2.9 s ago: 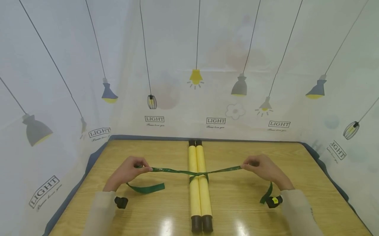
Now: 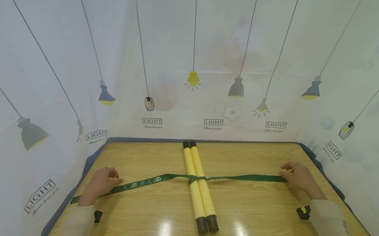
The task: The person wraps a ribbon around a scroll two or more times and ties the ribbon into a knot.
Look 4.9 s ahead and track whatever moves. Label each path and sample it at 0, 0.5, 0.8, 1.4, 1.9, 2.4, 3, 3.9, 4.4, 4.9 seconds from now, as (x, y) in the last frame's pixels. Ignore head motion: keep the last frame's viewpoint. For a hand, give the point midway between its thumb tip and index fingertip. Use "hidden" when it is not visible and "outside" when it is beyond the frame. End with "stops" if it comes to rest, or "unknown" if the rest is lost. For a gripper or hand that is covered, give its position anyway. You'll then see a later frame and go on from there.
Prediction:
left hand: (125, 177) (153, 174) (167, 173) (174, 175) (173, 177) (175, 172) (177, 170) (189, 167) stops
right hand: (276, 168) (269, 170) (267, 174) (266, 176) (263, 175) (260, 166) (253, 158) (232, 154) (220, 152) (206, 151)

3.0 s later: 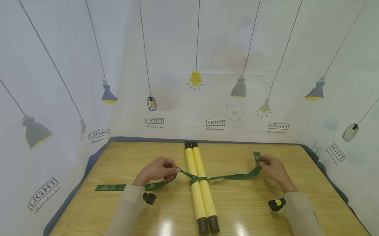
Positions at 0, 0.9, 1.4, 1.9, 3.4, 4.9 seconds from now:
left hand: (179, 170) (190, 168) (192, 169) (193, 169) (193, 163) (187, 158)
right hand: (255, 159) (233, 154) (221, 153) (208, 152) (192, 158) (195, 163)

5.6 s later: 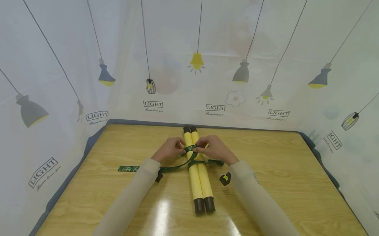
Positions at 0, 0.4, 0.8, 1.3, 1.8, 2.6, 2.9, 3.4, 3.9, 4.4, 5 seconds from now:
left hand: (186, 147) (182, 150) (183, 156) (196, 169) (212, 176) (197, 154) (196, 148) (198, 150) (192, 150) (190, 149) (187, 148)
right hand: (195, 149) (195, 148) (196, 148) (195, 148) (195, 147) (195, 148) (194, 147) (194, 146) (196, 153) (200, 161) (215, 165)

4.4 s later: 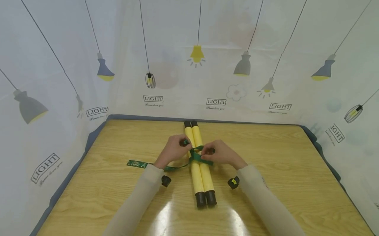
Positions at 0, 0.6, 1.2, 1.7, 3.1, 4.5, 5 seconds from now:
left hand: (191, 144) (188, 144) (186, 144) (185, 145) (200, 154) (199, 150) (193, 151)
right hand: (201, 156) (216, 160) (233, 167) (237, 171) (203, 152) stops

